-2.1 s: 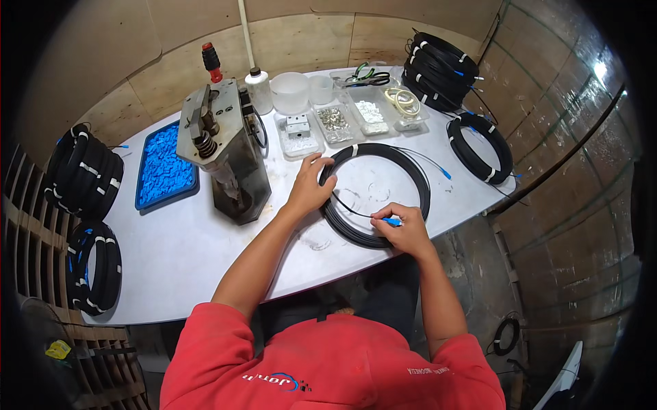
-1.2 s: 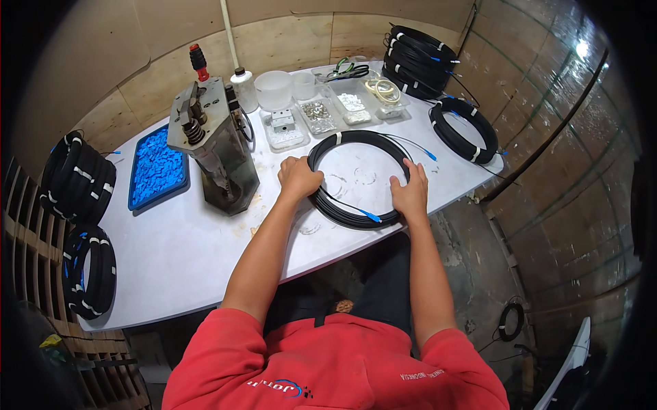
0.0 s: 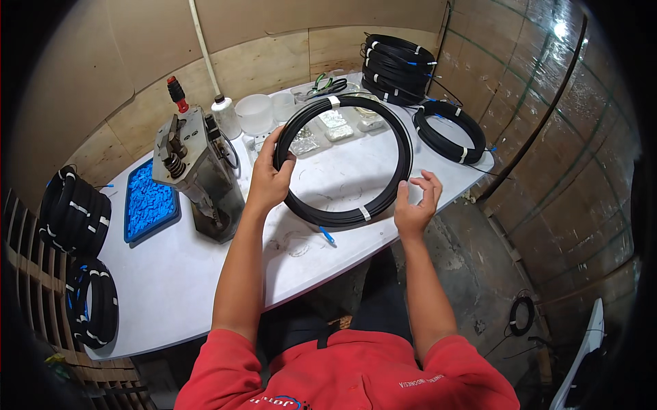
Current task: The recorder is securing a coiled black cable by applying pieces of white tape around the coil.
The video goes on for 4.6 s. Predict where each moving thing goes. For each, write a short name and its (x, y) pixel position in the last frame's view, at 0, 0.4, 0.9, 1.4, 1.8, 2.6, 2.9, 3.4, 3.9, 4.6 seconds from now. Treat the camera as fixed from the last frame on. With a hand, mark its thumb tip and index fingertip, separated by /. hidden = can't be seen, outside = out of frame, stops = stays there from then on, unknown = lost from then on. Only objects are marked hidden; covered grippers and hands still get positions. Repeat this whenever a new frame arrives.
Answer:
black cable coil with blue connectors: (343, 161) (357, 162) (365, 166) (374, 166) (370, 163) stops
left hand: (292, 156)/(285, 129) (307, 158)/(300, 125) (299, 139)/(302, 126) (330, 144)/(326, 139) (331, 132)/(331, 118) (347, 132)/(344, 121) (364, 132)/(357, 120) (340, 141)/(327, 133) (340, 134)/(343, 118) (319, 159)/(324, 126)
right hand: (405, 184)/(412, 179) (383, 125)/(384, 84) (407, 133)/(399, 111) (417, 135)/(414, 114) (415, 133)/(405, 103) (401, 133)/(401, 114) (397, 130)/(388, 113) (409, 135)/(409, 125) (416, 143)/(416, 127) (407, 128)/(404, 113)

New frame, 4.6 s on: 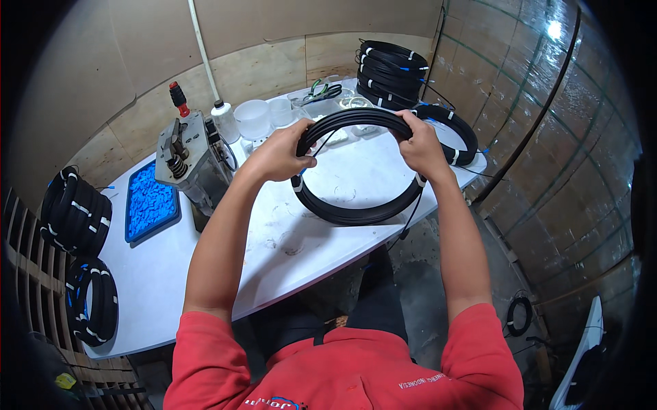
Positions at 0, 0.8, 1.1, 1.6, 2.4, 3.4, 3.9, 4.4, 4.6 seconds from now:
left hand: (312, 162)/(317, 131) (321, 151)/(315, 135) (321, 151)/(315, 143) (328, 144)/(321, 137) (349, 132)/(336, 124) (338, 133)/(333, 123) (347, 136)/(338, 128) (325, 147)/(329, 134) (328, 146)/(327, 134)
right hand: (396, 131)/(393, 118) (396, 132)/(395, 118) (393, 134)/(392, 120) (395, 133)/(395, 118) (387, 133)/(394, 123) (379, 129)/(377, 116) (366, 136)/(372, 119) (385, 133)/(383, 120) (383, 132)/(383, 120)

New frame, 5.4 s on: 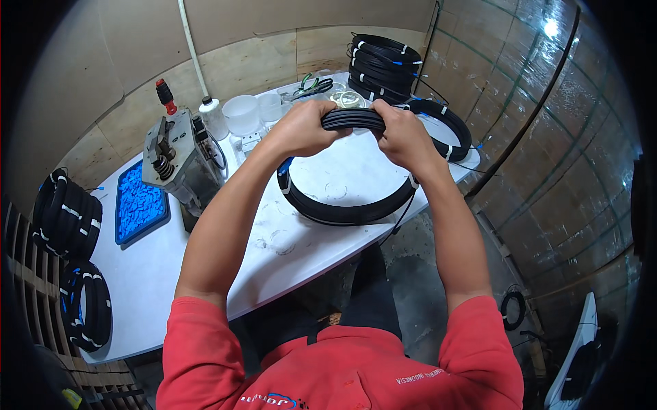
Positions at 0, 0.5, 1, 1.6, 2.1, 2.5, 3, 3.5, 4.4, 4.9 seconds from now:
black cable coil with blue connectors: (348, 166) (350, 166) (361, 168) (361, 160) (359, 167) (357, 172) (353, 167) (360, 169) (354, 167) (347, 166)
roll of white tape: (350, 99) (350, 99) (350, 99) (349, 93) (361, 62) (383, 88) (408, 86) (389, 106) (371, 160) (355, 155)
left hand: (346, 132)/(336, 124) (342, 135)/(337, 131) (342, 171)/(334, 155) (337, 161)/(339, 134) (351, 147)/(343, 87) (351, 147)/(344, 122) (347, 134)/(334, 127) (353, 136)/(349, 103) (347, 129)/(348, 110) (355, 131)/(335, 113)
right hand: (377, 128)/(374, 115) (372, 137)/(376, 123) (366, 123)/(367, 120) (360, 109)/(360, 107) (372, 92)/(373, 87) (385, 85)/(387, 83) (397, 63)/(400, 61) (374, 99)/(377, 96) (370, 151)/(373, 148) (347, 161)/(350, 147)

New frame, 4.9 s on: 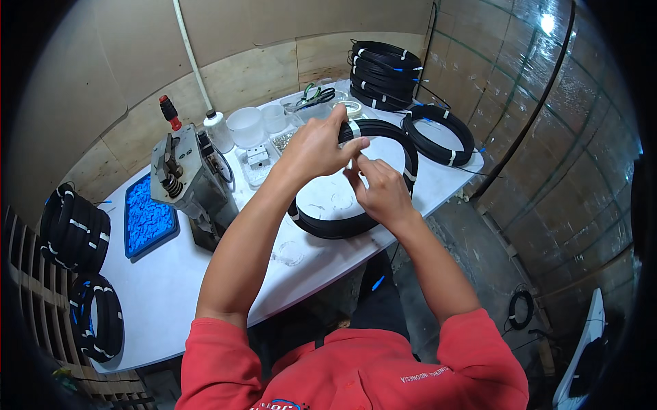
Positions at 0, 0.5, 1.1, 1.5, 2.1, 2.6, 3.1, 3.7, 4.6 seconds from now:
black cable coil with blue connectors: (352, 178) (362, 182) (362, 182) (359, 181) (363, 183) (366, 183) (366, 183) (355, 179) (356, 177)
roll of white tape: (359, 169) (367, 120) (362, 97) (374, 173) (373, 186) (392, 194) (387, 199) (393, 165) (399, 116)
left hand: (359, 144)/(338, 126) (360, 150)/(348, 128) (355, 146)/(344, 128) (351, 146)/(348, 125) (353, 147)/(352, 128) (357, 141)/(358, 129) (359, 146)/(360, 132) (370, 141)/(348, 123) (313, 166)/(317, 146)
right hand: (352, 172)/(354, 159) (367, 112)/(359, 114) (363, 103)/(363, 84) (372, 216)/(385, 193) (374, 158)/(374, 156) (386, 149)/(376, 161) (379, 155)/(373, 170) (371, 171)/(374, 164) (388, 143)/(391, 123)

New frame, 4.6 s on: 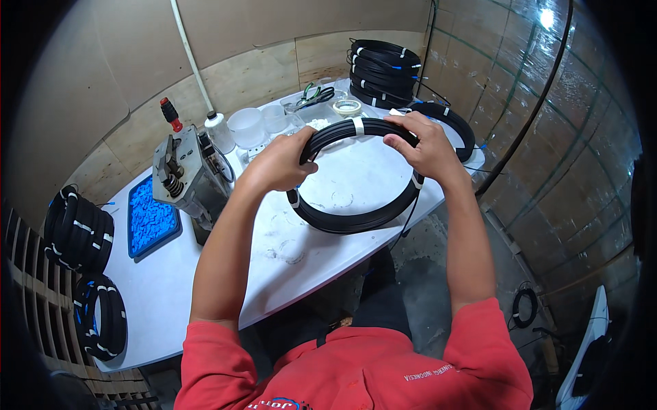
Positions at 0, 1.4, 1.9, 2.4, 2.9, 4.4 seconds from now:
black cable coil with blue connectors: (355, 175) (358, 176) (340, 178) (354, 174) (372, 169) (340, 167)
roll of white tape: (397, 114) (425, 132) (413, 147) (403, 161) (416, 171) hidden
left hand: (313, 165)/(317, 145) (317, 149)/(308, 145) (349, 146)/(338, 125) (309, 216)/(295, 220) (313, 210)/(284, 204) (285, 129)/(289, 128)
right hand: (386, 140)/(390, 121) (396, 162)/(416, 134) (383, 157)/(386, 149) (404, 156)/(409, 152) (419, 165)/(420, 164) (386, 140)/(386, 130)

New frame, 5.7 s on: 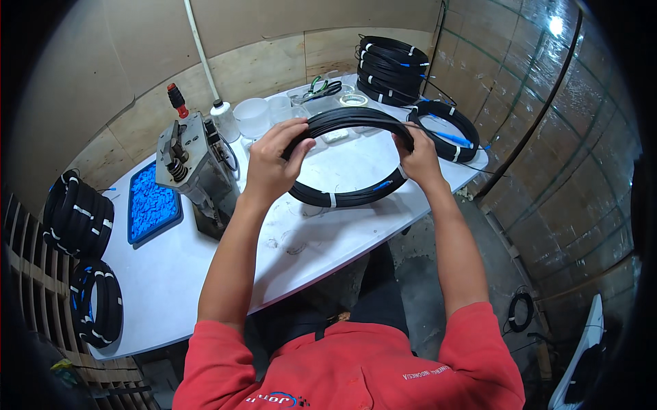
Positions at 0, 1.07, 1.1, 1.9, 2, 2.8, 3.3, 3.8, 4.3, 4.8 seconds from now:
black cable coil with blue connectors: (346, 157) (332, 158) (331, 158) (328, 157) (330, 157) (335, 161) stops
roll of white tape: hidden (399, 115) (402, 116) (402, 139) (407, 144) hidden hidden hidden hidden (381, 88)
left hand: (312, 142)/(307, 125) (314, 134)/(307, 113) (312, 132)/(305, 112) (318, 144)/(302, 112) (319, 142)/(306, 112) (327, 141)/(312, 115) (332, 142)/(320, 125) (320, 136)/(312, 125) (325, 133)/(316, 124) (326, 135)/(325, 120)
right hand: (396, 137)/(398, 128) (399, 150)/(393, 117) (401, 148)/(397, 118) (372, 155)/(376, 150) (371, 154)/(377, 149) (357, 133)/(352, 118) (359, 137)/(360, 123) (369, 153)/(370, 130) (372, 152)/(368, 130) (388, 96)/(384, 68)

